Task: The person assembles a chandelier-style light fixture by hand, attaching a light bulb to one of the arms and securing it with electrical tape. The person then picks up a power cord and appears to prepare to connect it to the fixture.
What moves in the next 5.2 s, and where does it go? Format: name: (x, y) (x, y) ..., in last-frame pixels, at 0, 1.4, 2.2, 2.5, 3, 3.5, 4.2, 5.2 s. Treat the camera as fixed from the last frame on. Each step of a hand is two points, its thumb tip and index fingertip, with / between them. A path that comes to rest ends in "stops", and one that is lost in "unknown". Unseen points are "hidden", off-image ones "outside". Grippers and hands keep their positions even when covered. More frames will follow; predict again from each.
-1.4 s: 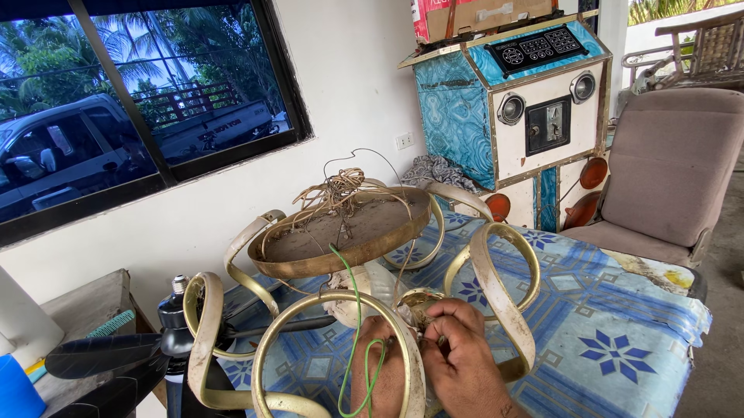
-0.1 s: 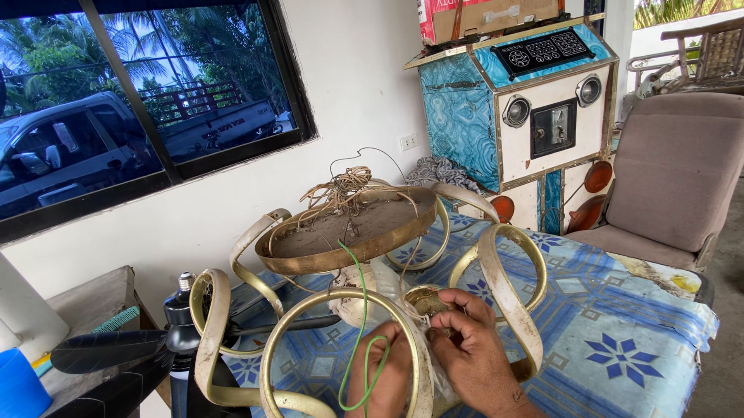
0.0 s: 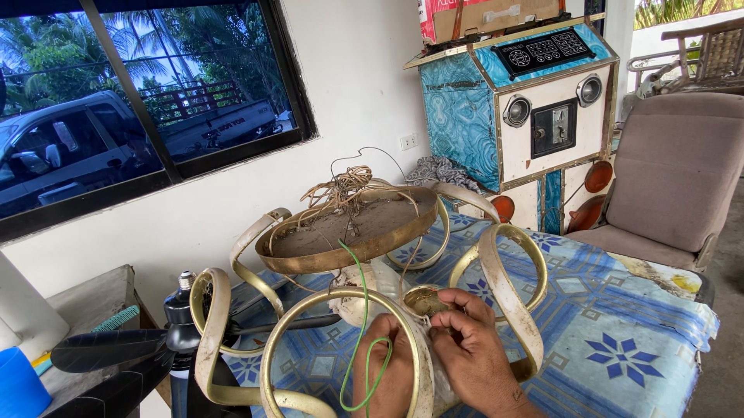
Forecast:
crumpled dirty plastic bag: (435, 366) (440, 372) (446, 370) (447, 372) (453, 376) (438, 372) (433, 364) (425, 364)
left hand: (406, 327)/(414, 327) (419, 338)/(417, 324) (417, 323)/(418, 318) (419, 325)/(422, 324) (425, 339)/(421, 321) (408, 343)/(410, 340) (406, 334)/(419, 334) (402, 335)/(404, 333)

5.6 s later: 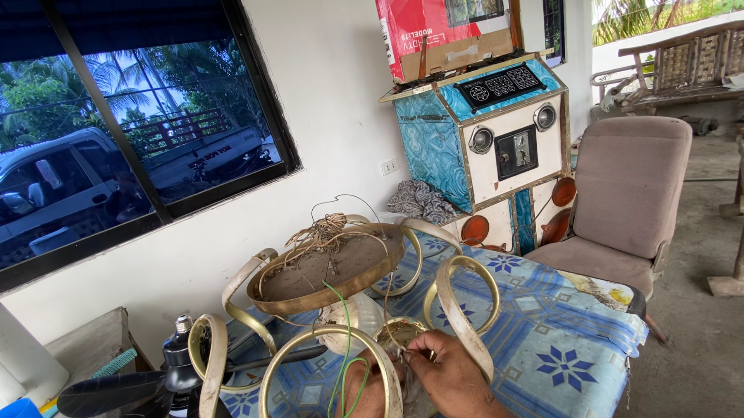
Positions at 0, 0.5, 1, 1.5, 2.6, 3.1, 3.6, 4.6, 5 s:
gold chandelier with curled arms: (346, 313) (349, 315) (350, 317) (351, 317) (358, 305) (364, 302) (365, 304) (374, 308) (402, 301)
crumpled dirty plastic bag: (410, 383) (405, 382) (411, 382) (412, 386) (407, 357) (389, 391) outside outside (374, 408)
left hand: (385, 357)/(388, 353) (383, 356)/(387, 353) (388, 356)/(385, 359) (396, 359)/(384, 349) (387, 367)/(383, 357) (389, 392)/(391, 386) outside (288, 371)/(292, 361) (361, 347)/(361, 340)
right hand: (411, 357)/(411, 359) (419, 359)/(419, 357) (416, 356)/(410, 349) (411, 360)/(409, 353) (427, 347)/(428, 337) (407, 356)/(420, 344) (411, 361)/(430, 328) (371, 342)/(382, 327) (462, 277)/(471, 287)

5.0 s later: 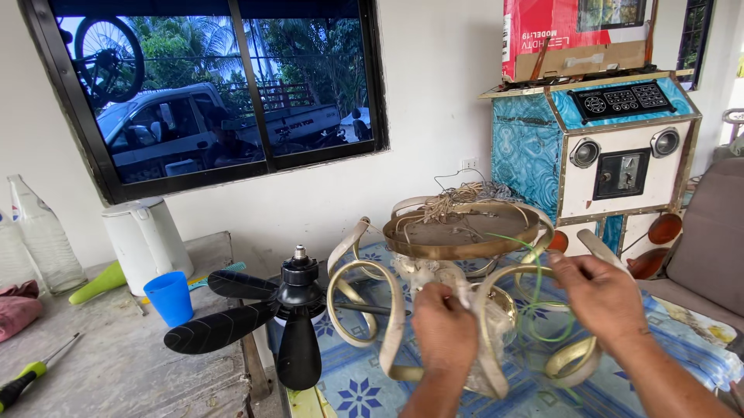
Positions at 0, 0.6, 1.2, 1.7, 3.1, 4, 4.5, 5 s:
gold chandelier with curled arms: (471, 283) (491, 269) (491, 269) (491, 269) (525, 270) (521, 285) (535, 293) (525, 282)
crumpled dirty plastic bag: (479, 325) (383, 280) (232, 314) (55, 354) (90, 354) hidden hidden hidden
tied plastic lampshade wrap: (439, 279) (439, 279) (439, 279) (439, 279) (439, 279) (463, 271) (463, 273) (468, 276)
left hand: (448, 297)/(448, 292) (338, 275)/(335, 263) (282, 301)/(275, 290) (107, 354)/(83, 355) (471, 303)/(474, 307) (470, 295)/(467, 274) (472, 293)/(466, 286) (472, 288)/(466, 286)
right hand: (554, 262)/(558, 276) (430, 283)/(437, 244) (288, 306)/(278, 298) (203, 362)/(216, 340) (518, 302)/(501, 296) (485, 294)/(483, 283) (483, 295)/(483, 289) (483, 298)/(485, 296)

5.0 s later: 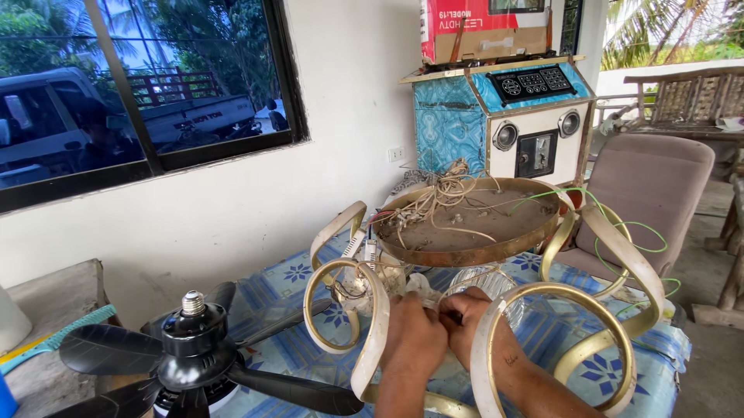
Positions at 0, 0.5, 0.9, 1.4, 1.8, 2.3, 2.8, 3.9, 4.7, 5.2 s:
tied plastic lampshade wrap: (423, 296) (433, 302) (422, 299) (426, 313) (444, 330) (434, 320) (436, 322) (438, 311) (437, 308) (432, 298)
left hand: (429, 309)/(419, 306) (439, 328)/(429, 309) (428, 316)/(420, 317) (428, 328)/(422, 324) (430, 325)/(423, 325) (431, 319)/(426, 324) (437, 330)/(431, 333) (440, 328)/(439, 322) (432, 318)/(431, 318) (432, 317)/(432, 318)
right hand: (441, 318)/(442, 314) (456, 311)/(457, 312) (445, 331)/(445, 320) (445, 336)/(454, 334) (482, 294)/(488, 295) (446, 313)/(445, 307) (452, 299)/(458, 303) (466, 298)/(461, 291) (465, 317)/(478, 290) (447, 325)/(444, 308)

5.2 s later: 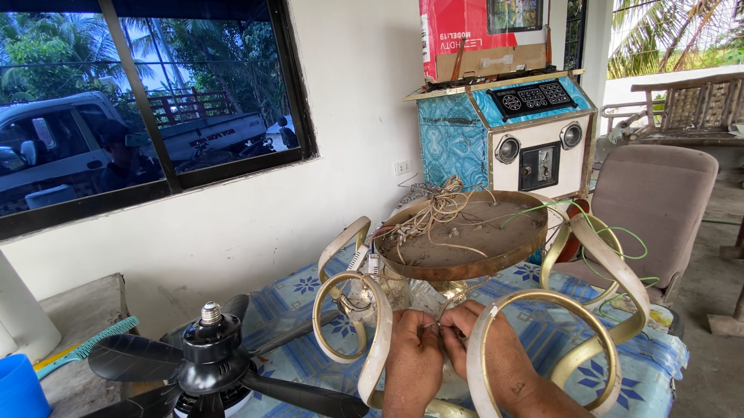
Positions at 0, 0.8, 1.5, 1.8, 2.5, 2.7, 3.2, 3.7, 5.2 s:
right hand: (446, 336)/(444, 321) (449, 331)/(448, 325) (452, 333)/(453, 331) (452, 324)/(450, 328) (453, 332)/(455, 320) (452, 330)/(457, 331) (458, 338)/(452, 321) (457, 337)/(460, 338) (457, 339)/(460, 337)

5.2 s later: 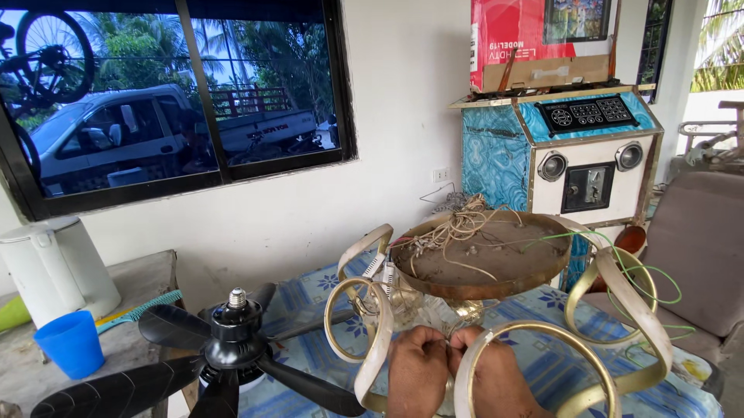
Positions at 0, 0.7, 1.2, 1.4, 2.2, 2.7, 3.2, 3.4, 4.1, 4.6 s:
tied plastic lampshade wrap: (439, 319) (439, 331) (440, 328) (440, 328) (446, 335) (440, 333) (437, 328) (436, 326) (440, 330) (450, 342)
left hand: (440, 347)/(439, 347) (446, 351)/(446, 355) (452, 357)/(453, 358) (455, 355)/(452, 353) (455, 363)/(452, 355) (450, 360)/(447, 351) (446, 355)/(449, 353) (453, 358)/(450, 346) (448, 360)/(449, 358) (446, 357)/(445, 355)
right hand: (458, 362)/(461, 360) (461, 364)/(460, 357) (472, 356)/(467, 356) (469, 357)/(469, 347) (473, 363)/(464, 357) (467, 370)/(465, 358) (470, 356)/(470, 359) (471, 364)/(470, 354) (469, 366)/(470, 363) (489, 349)/(487, 345)

